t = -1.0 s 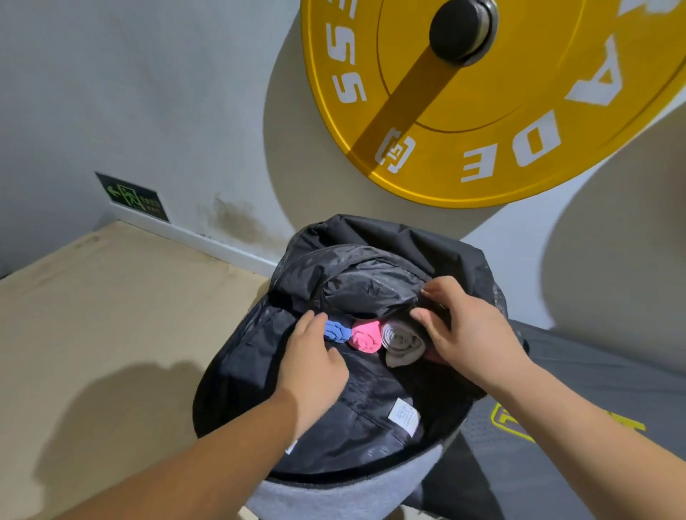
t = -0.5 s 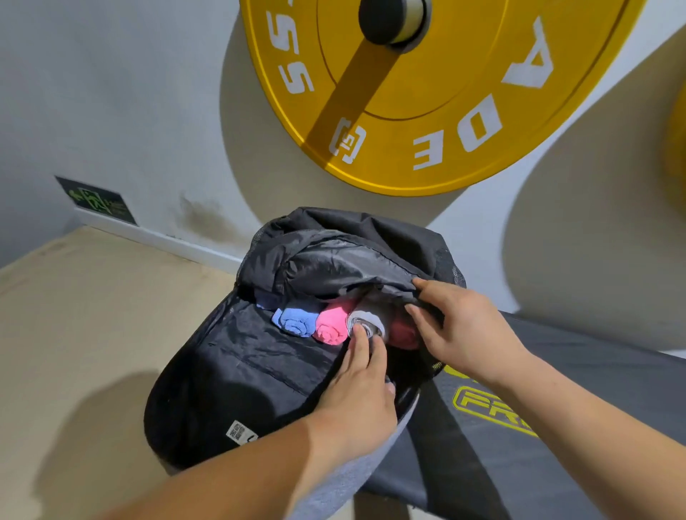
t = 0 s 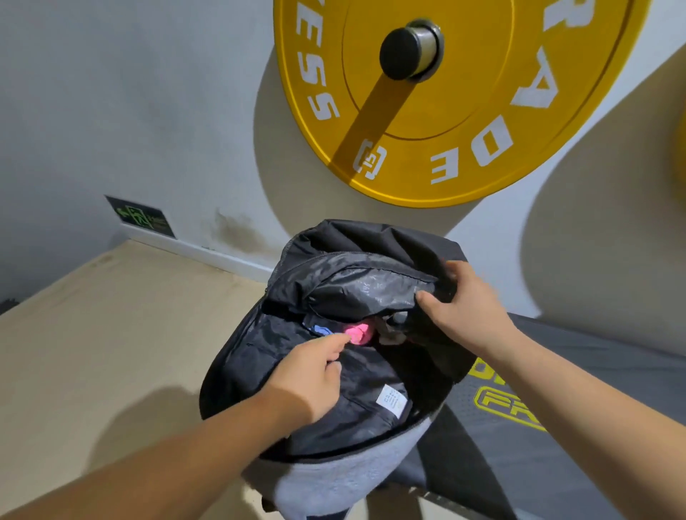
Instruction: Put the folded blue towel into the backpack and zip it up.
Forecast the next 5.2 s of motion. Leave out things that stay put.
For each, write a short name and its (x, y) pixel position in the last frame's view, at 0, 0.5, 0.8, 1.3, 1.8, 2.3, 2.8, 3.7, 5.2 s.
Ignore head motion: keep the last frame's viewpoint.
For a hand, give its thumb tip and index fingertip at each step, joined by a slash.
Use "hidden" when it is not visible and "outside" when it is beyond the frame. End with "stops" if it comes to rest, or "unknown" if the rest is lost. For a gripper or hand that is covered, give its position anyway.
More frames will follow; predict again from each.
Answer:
gray and black backpack: (343, 359) (333, 368) (345, 352) (343, 345) (351, 342) (353, 348) (327, 356) (334, 356) (345, 368)
left hand: (333, 363)/(348, 332) (210, 342)/(217, 328) (231, 363)/(226, 353) (210, 336)/(228, 332) (245, 311)/(242, 323) (232, 367)/(238, 371) (223, 454)/(212, 481) (247, 426)/(232, 450) (303, 492)/(296, 501)
right hand: (417, 295)/(438, 271) (322, 393)/(328, 400) (291, 375)/(289, 365) (247, 337)/(261, 296) (286, 324)/(269, 298) (264, 327)/(266, 306) (259, 336)/(259, 331) (222, 472)/(228, 464) (480, 405)/(496, 433)

